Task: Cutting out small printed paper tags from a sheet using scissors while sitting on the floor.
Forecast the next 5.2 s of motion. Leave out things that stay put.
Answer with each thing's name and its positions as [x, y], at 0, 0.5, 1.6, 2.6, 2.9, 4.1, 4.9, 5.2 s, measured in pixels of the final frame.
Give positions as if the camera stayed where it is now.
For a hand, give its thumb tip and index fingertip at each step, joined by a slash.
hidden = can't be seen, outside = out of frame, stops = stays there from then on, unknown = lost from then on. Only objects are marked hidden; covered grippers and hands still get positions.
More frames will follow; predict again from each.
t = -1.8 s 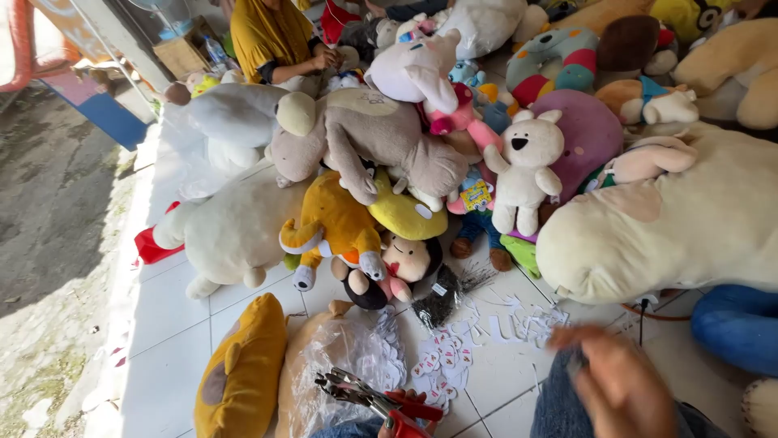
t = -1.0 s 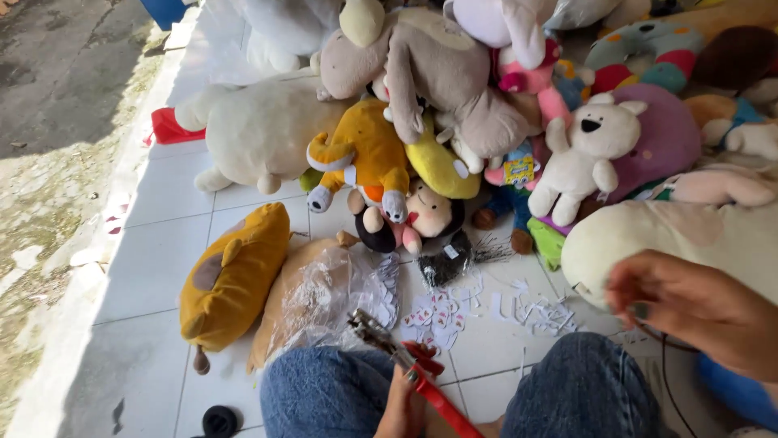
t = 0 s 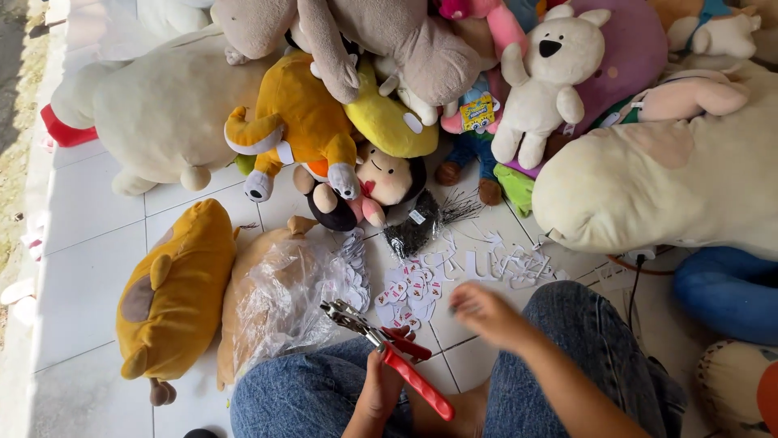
red-handled hole punch pliers: [378, 339] [389, 356] [419, 320] [429, 320] [433, 305] [451, 292] [438, 302] [437, 303]
left hand: [382, 348]/[402, 334] [390, 353]/[402, 329] [436, 382]/[383, 335] [426, 379]/[428, 358] [428, 370]/[414, 335] [407, 312]/[391, 308] [415, 321]/[407, 304] [407, 313]/[412, 314]
right hand: [459, 316]/[451, 308] [412, 389]/[387, 339] [450, 352]/[397, 342] [440, 390]/[431, 363] [451, 376]/[431, 347] [466, 354]/[457, 344] [464, 359]/[450, 351] [463, 360]/[451, 349]

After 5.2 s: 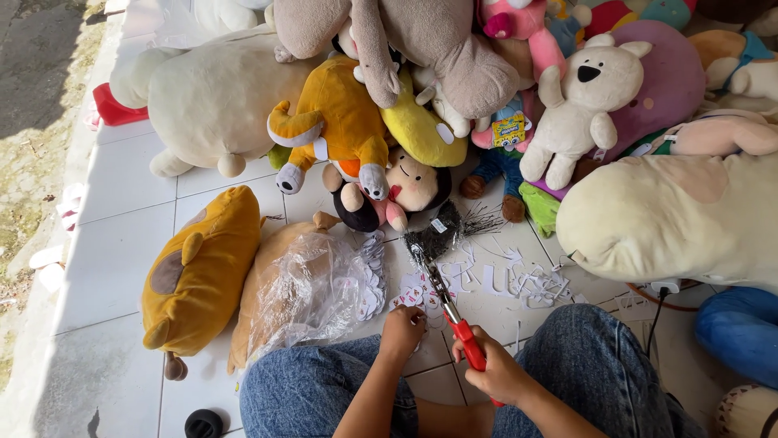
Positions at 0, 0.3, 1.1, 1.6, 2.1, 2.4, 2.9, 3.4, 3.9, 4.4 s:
red-handled hole punch pliers: [451, 311] [448, 315] [429, 333] [427, 334] [431, 332] [433, 334] [432, 336] stops
small white printed paper tag: [415, 318] [400, 296] [379, 286] [375, 279] [380, 282] [383, 283] [385, 282] [386, 282] [384, 284] [386, 291]
left hand: [417, 320]/[423, 322] [392, 302]/[393, 290] [380, 288]/[383, 295] [373, 283]/[378, 291] [379, 285]/[385, 295] [384, 286]/[389, 297] [385, 286]/[390, 297] [386, 288]/[391, 298] [386, 288]/[389, 300] [380, 288]/[383, 294]
right hand: [473, 371]/[461, 359] [472, 375]/[463, 365] [448, 390]/[431, 350] [455, 390]/[431, 362] [463, 387]/[442, 351] [454, 388]/[438, 362] [451, 390]/[432, 366] [450, 388]/[433, 371] [449, 387]/[437, 374] [445, 385]/[440, 380]

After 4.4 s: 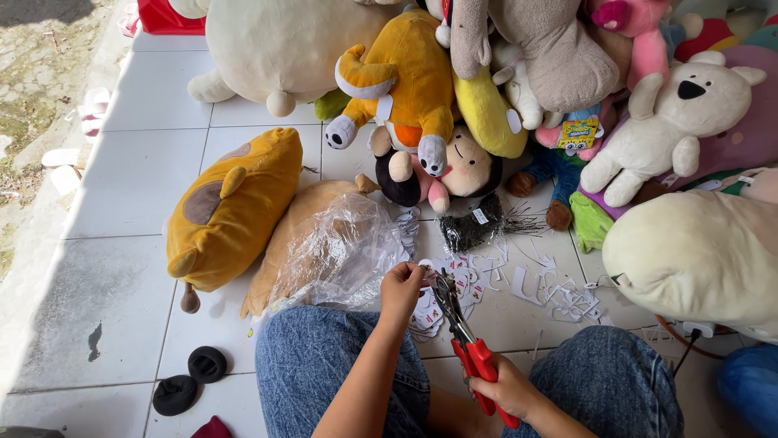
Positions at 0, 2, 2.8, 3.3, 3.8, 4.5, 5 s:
red-handled hole punch pliers: [463, 332] [468, 317] stops
small white printed paper tag: [427, 273] [442, 274] [427, 271] [433, 278] [421, 276] [405, 284] [436, 300]
scissors with black and yellow handles: hidden hidden hidden hidden hidden outside [490, 322]
left hand: [420, 268]/[424, 275] [439, 277]/[440, 278] [423, 277]/[428, 273] [420, 283]/[436, 281] [413, 281]/[428, 278] [400, 284]/[414, 284] [428, 302]/[449, 302]
right hand: [469, 379]/[464, 373] outside [700, 425]/[728, 433] unknown

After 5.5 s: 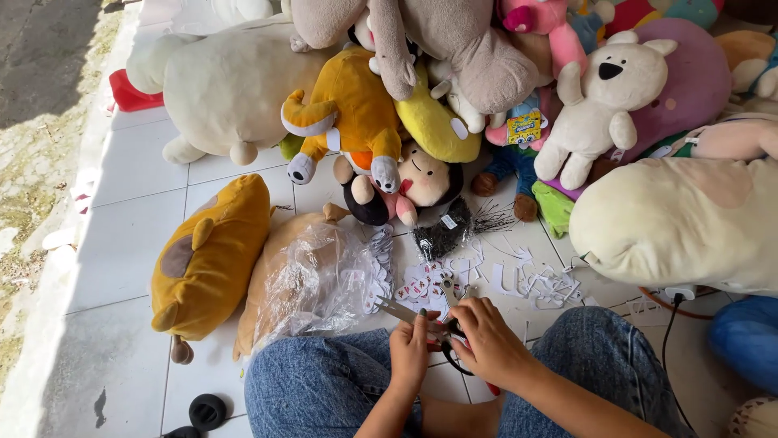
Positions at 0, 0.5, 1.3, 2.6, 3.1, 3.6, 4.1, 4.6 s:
scissors with black and yellow handles: [436, 330] [441, 333] [456, 349] stops
left hand: [425, 313]/[443, 319] [428, 316]/[447, 316] [414, 318]/[405, 309] [417, 320]/[413, 324] stops
right hand: [450, 345]/[449, 320] [457, 360]/[449, 312] [463, 370]/[443, 353] [467, 372]/[444, 355] [466, 367]/[444, 355] [464, 369]/[446, 356] stops

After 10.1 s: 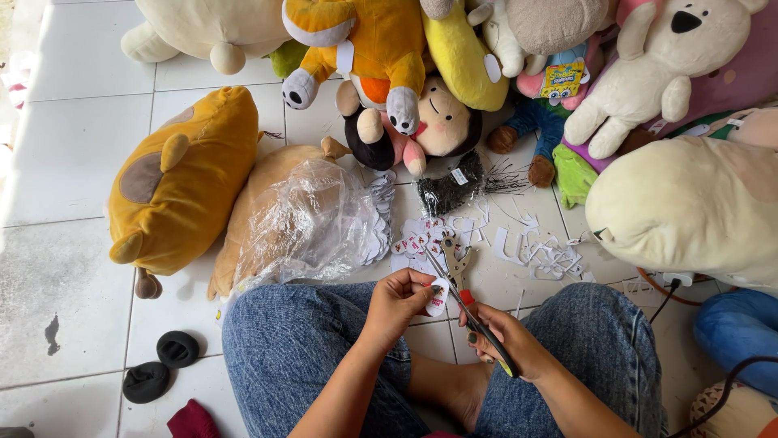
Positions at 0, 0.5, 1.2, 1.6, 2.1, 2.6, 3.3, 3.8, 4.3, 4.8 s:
left hand: [433, 288]/[435, 284] [432, 286]/[435, 282] [429, 285]/[434, 279] [431, 285]/[435, 281] [429, 284]/[434, 280] [435, 285]/[433, 281] [436, 288]/[434, 283] [435, 288]/[433, 283] [436, 290]/[433, 280] [434, 293]/[420, 272]

